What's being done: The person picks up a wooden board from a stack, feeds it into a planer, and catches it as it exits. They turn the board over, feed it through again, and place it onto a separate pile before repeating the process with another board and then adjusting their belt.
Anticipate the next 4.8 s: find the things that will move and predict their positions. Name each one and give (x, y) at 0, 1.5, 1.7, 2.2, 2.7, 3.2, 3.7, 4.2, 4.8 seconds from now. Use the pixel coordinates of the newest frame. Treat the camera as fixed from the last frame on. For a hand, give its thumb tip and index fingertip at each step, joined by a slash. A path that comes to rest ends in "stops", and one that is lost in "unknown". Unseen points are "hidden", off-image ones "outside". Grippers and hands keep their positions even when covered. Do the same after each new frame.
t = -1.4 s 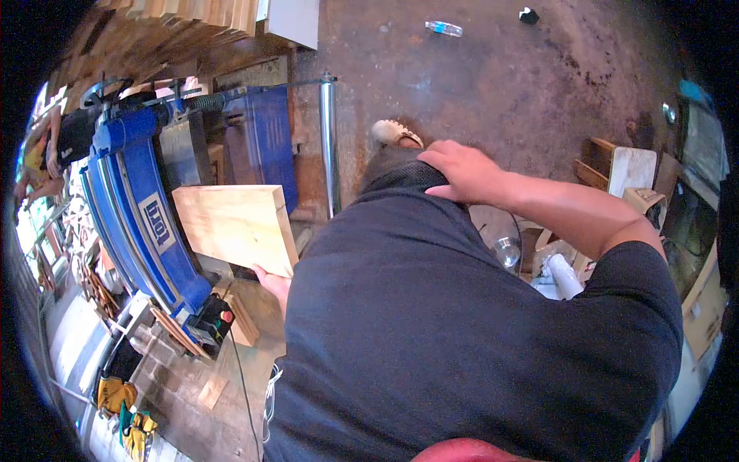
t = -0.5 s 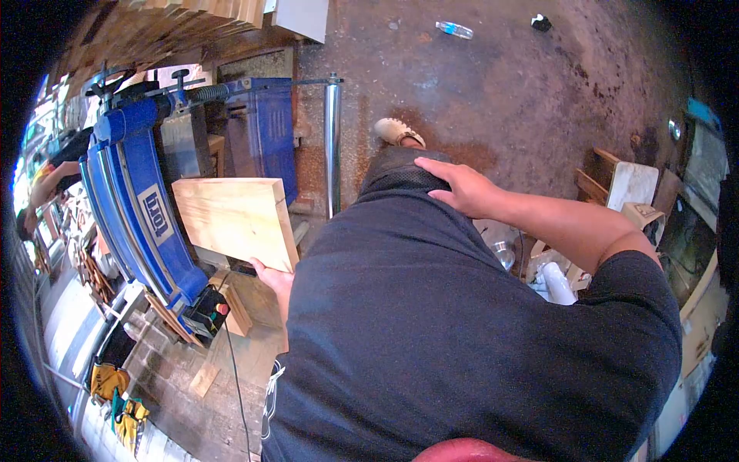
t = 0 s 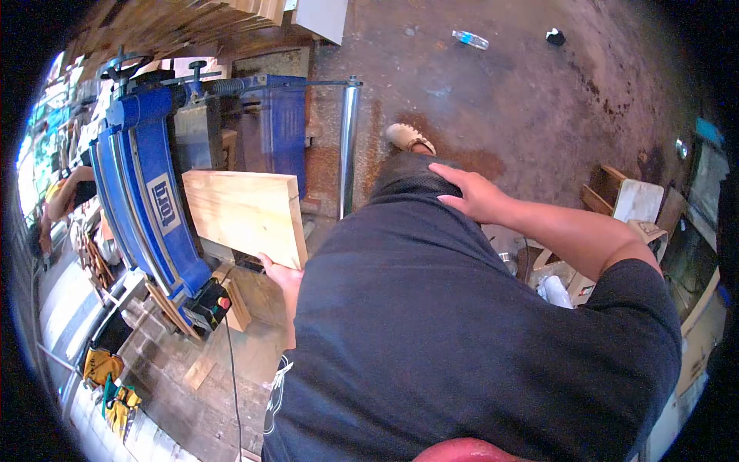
pale knotty wooden board: (245, 215) (192, 237) (195, 235) (208, 213) stops
left hand: (256, 253)/(269, 239) (254, 226)/(239, 225) (251, 221)/(238, 221) (421, 212)/(435, 190) (490, 184)/(488, 173) (507, 179)/(521, 166) (481, 198)/(491, 200) (474, 211)/(490, 217) (453, 217)/(469, 226)

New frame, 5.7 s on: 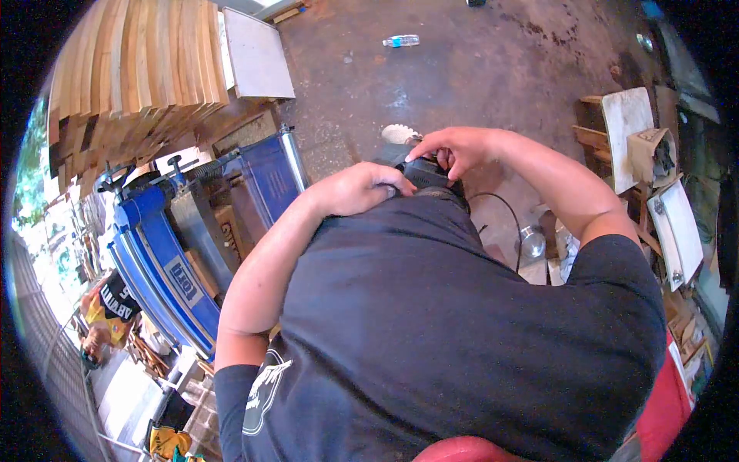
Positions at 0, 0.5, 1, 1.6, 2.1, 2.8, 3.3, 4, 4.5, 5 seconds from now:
left hand: (387, 197)/(406, 194) (404, 175)/(400, 170) (407, 186)/(408, 180) (400, 182)/(401, 178) (408, 156)/(404, 155) (390, 164)/(391, 163) (377, 127)/(373, 121) (331, 301)/(328, 295) (322, 326)/(320, 320) (318, 356)/(320, 350)
right hand: (453, 184)/(408, 159) (456, 185)/(413, 153) (459, 176)/(421, 142) (450, 170)/(411, 140) (457, 162)/(425, 138) (461, 135)/(464, 133) (428, 125)/(434, 124) (366, 244)/(368, 235) (342, 307)/(337, 298) (289, 330)/(273, 332)

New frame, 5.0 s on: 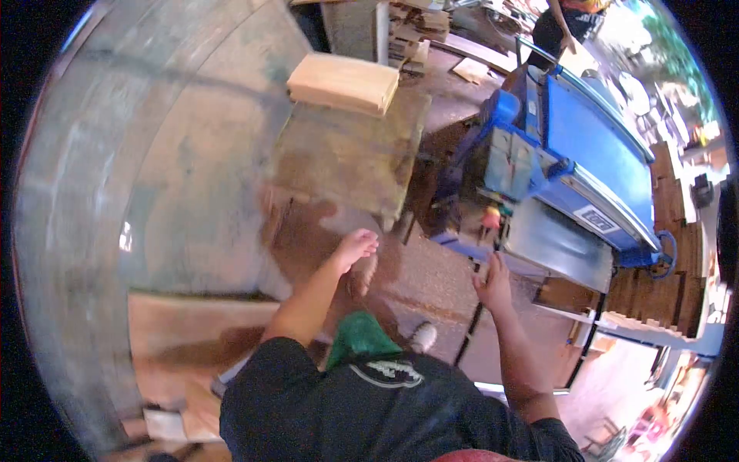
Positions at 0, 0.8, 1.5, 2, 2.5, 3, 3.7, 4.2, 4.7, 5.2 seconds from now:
pale smooth wooden board: (343, 80) (350, 77) (340, 157) (380, 378) (448, 388) (551, 357) (575, 326) (582, 297) (576, 275) (580, 261)
left hand: (376, 234)/(376, 236) (370, 98)/(366, 105) (319, 189)/(319, 192) (368, 416)/(367, 405) (402, 356)/(401, 340) (548, 324)/(541, 316) (532, 366)/(526, 370) (552, 335)/(544, 341) (557, 311)/(549, 316) (530, 350)/(524, 342)
right hand: (475, 281)/(488, 256) (467, 267)/(481, 258) (471, 258)/(485, 243) (405, 366)/(403, 358) (475, 410)/(489, 382) (555, 381)/(557, 369) (579, 349)/(570, 344) (584, 329)/(573, 326) (583, 302)/(572, 301) (544, 352)/(533, 356)

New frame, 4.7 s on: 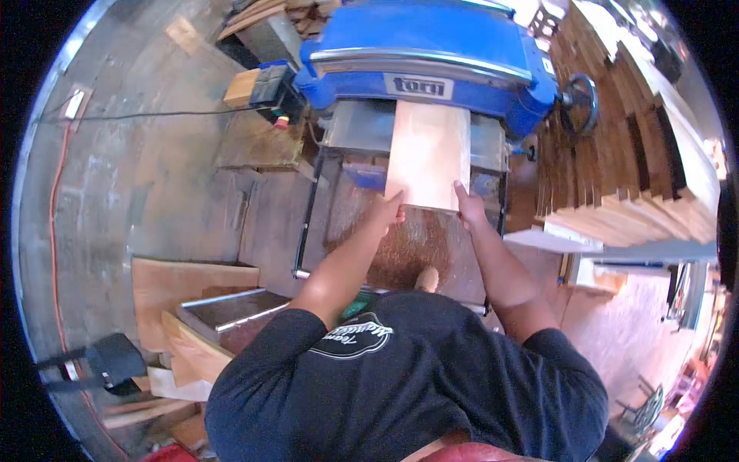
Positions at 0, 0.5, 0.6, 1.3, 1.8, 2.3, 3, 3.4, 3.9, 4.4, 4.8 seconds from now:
pale smooth wooden board: (428, 152) (428, 137) (428, 137) (428, 137) (428, 137) hidden hidden hidden hidden hidden hidden
yellowish streaked wooden board: (242, 87) (242, 87) (242, 87) (242, 87) (242, 87) (242, 87) (252, 82) (258, 84) (241, 119) (223, 146) (177, 174)
left hand: (402, 191)/(400, 201) (383, 241)/(382, 236) (360, 255)/(361, 247) (267, 261)/(267, 258) (248, 229)/(248, 234) (217, 205)/(219, 205) (214, 116)/(215, 117) (228, 90)/(233, 95) (220, 135)/(225, 140) (216, 160)/(219, 157) (176, 175)/(183, 178)
right hand: (455, 182)/(453, 188) (424, 252)/(422, 262) (413, 259)/(413, 267) (291, 238)/(295, 235) (242, 184)/(246, 180) (244, 154)/(249, 154) (278, 78)/(290, 80) (275, 79)/(282, 81) (271, 114)/(281, 117) (262, 143)/(267, 149) (200, 163)/(214, 157)

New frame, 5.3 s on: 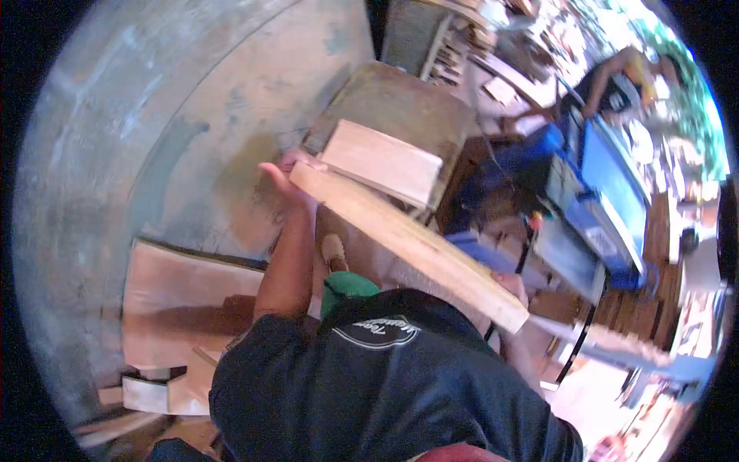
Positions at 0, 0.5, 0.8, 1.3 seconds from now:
yellowish streaked wooden board: (409, 243) (523, 303) (549, 334) (563, 326)
left hand: (267, 161)/(307, 162) (459, 161)/(508, 191) (584, 262)/(578, 252) (536, 343)/(546, 334)
right hand: (497, 298)/(496, 284) (561, 367)/(572, 359) (549, 388)/(548, 377) (547, 366)/(542, 359)

